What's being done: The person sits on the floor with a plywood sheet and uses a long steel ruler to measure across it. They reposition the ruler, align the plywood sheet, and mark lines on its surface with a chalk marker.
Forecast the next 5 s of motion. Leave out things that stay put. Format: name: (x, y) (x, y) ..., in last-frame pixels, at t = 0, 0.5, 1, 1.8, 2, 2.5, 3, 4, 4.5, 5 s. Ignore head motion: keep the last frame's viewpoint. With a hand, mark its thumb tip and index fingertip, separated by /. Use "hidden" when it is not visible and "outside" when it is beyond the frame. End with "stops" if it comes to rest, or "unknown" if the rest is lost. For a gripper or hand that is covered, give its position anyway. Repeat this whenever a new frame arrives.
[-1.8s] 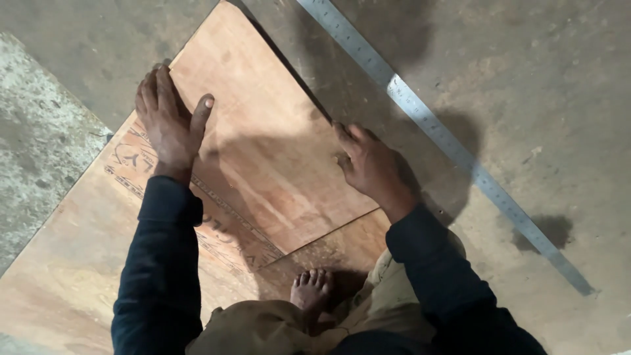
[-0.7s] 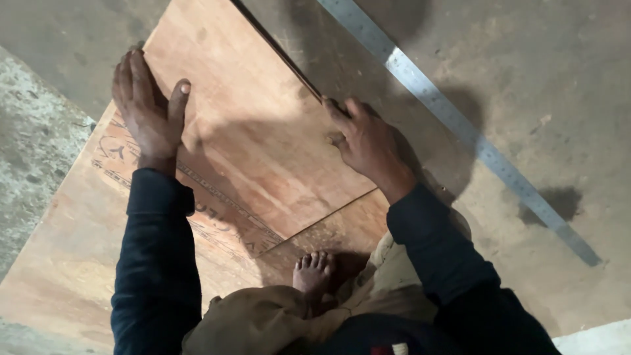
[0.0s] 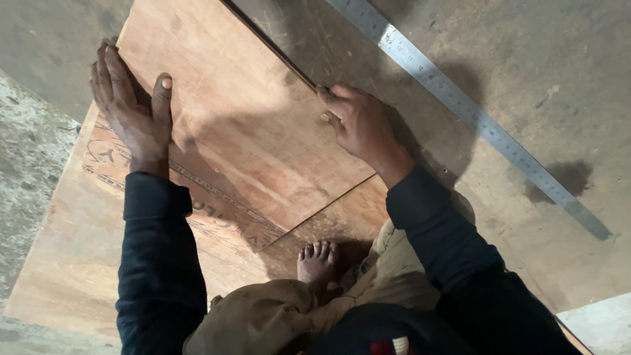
small rounded plywood template: (232, 120) (232, 118) (234, 117) (231, 145) (224, 152) (225, 154) (222, 147) (215, 131) (207, 117) (197, 87)
left hand: (170, 77)/(110, 47) (169, 75)/(110, 45) (176, 87)/(114, 49) (237, 114)/(167, 78) (237, 118)/(168, 82) (231, 124)/(160, 87) (233, 130)/(167, 84) (242, 109)/(188, 69) (249, 109)/(186, 66) (255, 111)/(190, 67)
right hand: (328, 116)/(316, 87) (328, 116)/(316, 87) (326, 109)/(319, 87) (362, 123)/(361, 107) (370, 158)/(371, 152) (372, 155)/(370, 147) (370, 156)/(373, 152) (368, 140)/(359, 126) (366, 144)/(363, 136) (245, 24)/(249, 6)

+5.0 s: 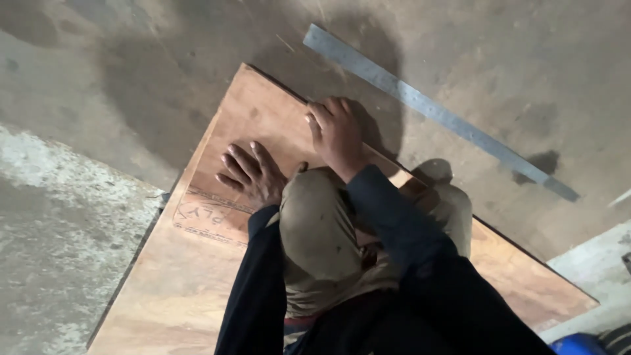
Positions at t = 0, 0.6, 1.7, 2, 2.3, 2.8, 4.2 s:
small rounded plywood template: (271, 163) (260, 167) (262, 179) (263, 194) (259, 203) (271, 189) (261, 182)
pink and blue chalk: hidden (355, 104) (234, 148) (204, 159) (244, 62) (178, 196) (221, 225)
left hand: (309, 168)/(256, 144) (302, 168)/(252, 144) (295, 179)/(266, 152) (297, 181)/(264, 151) (295, 181)/(247, 156) (301, 176)/(268, 153) (279, 169)/(253, 148)
right hand: (309, 118)/(310, 105) (324, 108)/(336, 111) (171, 234)/(168, 231) (206, 173)/(198, 168) (260, 83)/(233, 83) (172, 207)/(161, 209) (232, 179)/(225, 162)

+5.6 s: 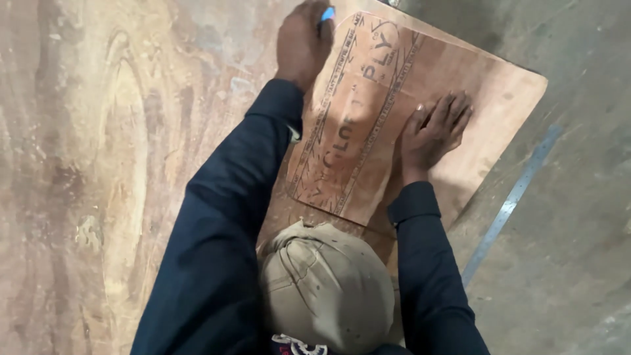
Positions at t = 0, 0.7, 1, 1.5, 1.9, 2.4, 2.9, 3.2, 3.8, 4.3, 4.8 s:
small rounded plywood template: (399, 120) (411, 124) (408, 128) (401, 134) (395, 146) (398, 151) (395, 154) (382, 161) (382, 166) (386, 163) (394, 166)
pink and blue chalk: (328, 15) (301, 122) (280, 154) (264, 161) (282, 141) (288, 145) (280, 183) (274, 193) (286, 193) (290, 197) (294, 200)
left hand: (328, 18)/(327, 5) (312, 123)/(311, 105) (286, 159)/(284, 146) (258, 170)/(253, 159) (275, 153)/(274, 148) (284, 155)/(279, 153) (279, 191)/(269, 191) (264, 202)/(266, 201) (335, 179)/(361, 160) (344, 177)/(365, 167) (328, 186)/(367, 168)
right hand: (422, 106)/(449, 91) (425, 108)/(454, 92) (424, 106)/(454, 91) (418, 116)/(450, 99) (322, 182)/(340, 150) (323, 177)/(342, 148) (322, 175)/(341, 145) (316, 185)/(339, 164) (273, 200)/(270, 202) (279, 191)/(280, 194) (308, 205)/(299, 214)

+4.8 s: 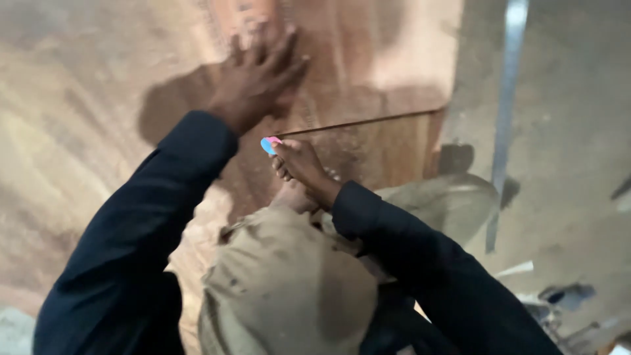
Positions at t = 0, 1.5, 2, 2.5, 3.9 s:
small rounded plywood template: (335, 35) outside outside outside outside
pink and blue chalk: (270, 145) (414, 113) (442, 108) (489, 75) (453, 87)
left hand: (281, 108)/(306, 58) (394, 99)/(433, 78) (397, 100)/(433, 78) (382, 106)/(423, 77) (369, 106)/(393, 50)
right hand: (277, 140)/(275, 156) (419, 114)/(410, 127) (449, 98)/(443, 110) (493, 79)/(483, 85) (459, 84)/(447, 93)

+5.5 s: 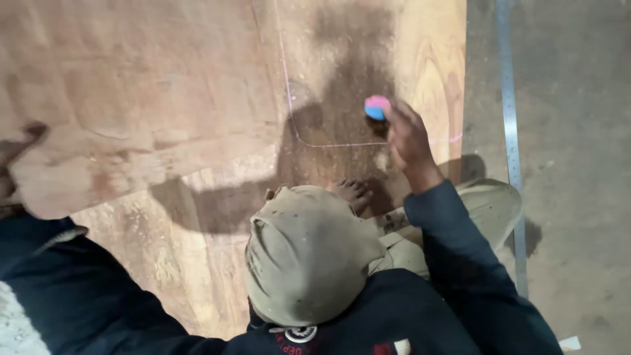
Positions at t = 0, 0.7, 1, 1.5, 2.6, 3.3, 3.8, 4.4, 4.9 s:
small rounded plywood template: (138, 84) (199, 74) (200, 74) (200, 79) (192, 70) (190, 72) (197, 78) (200, 77) (207, 83)
pink and blue chalk: (377, 107) (377, 145) (371, 143) (363, 141) (359, 141) (355, 143) (359, 143) hidden hidden
left hand: (42, 140)/(34, 143) (127, 119)/(121, 147) (124, 116)/(120, 142) (261, 156)/(226, 119) (255, 154)/(229, 104) (258, 157)/(232, 108) (208, 124)/(165, 104) (165, 116)/(110, 119) (170, 122)/(119, 118)
right hand: (389, 107)/(375, 102) (383, 142)/(377, 146) (377, 141)/(372, 145) (369, 136)/(362, 140) (364, 137)/(360, 144) (360, 139)/(355, 142) (365, 139)/(368, 137) (290, 99)/(308, 99) (291, 102)/(310, 102)

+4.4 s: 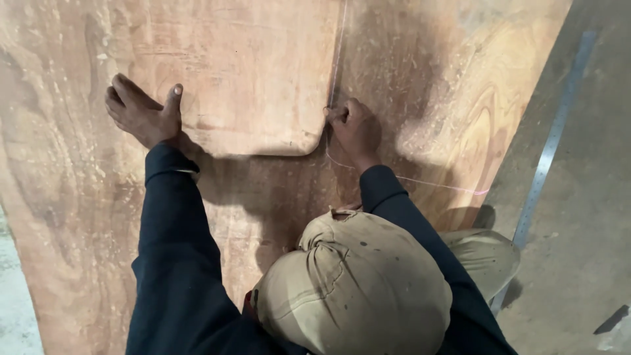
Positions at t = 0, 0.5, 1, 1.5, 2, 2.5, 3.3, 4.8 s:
small rounded plywood template: (232, 57) (239, 66) (237, 71) (239, 75) (240, 60) (247, 62) (241, 61) (241, 60)
left hand: (180, 89)/(114, 78) (185, 97)/(125, 78) (184, 95)/(126, 78) (181, 101)/(130, 78) (179, 99)/(124, 78) (185, 97)/(126, 82) (186, 104)/(130, 89) (184, 121)/(123, 116)

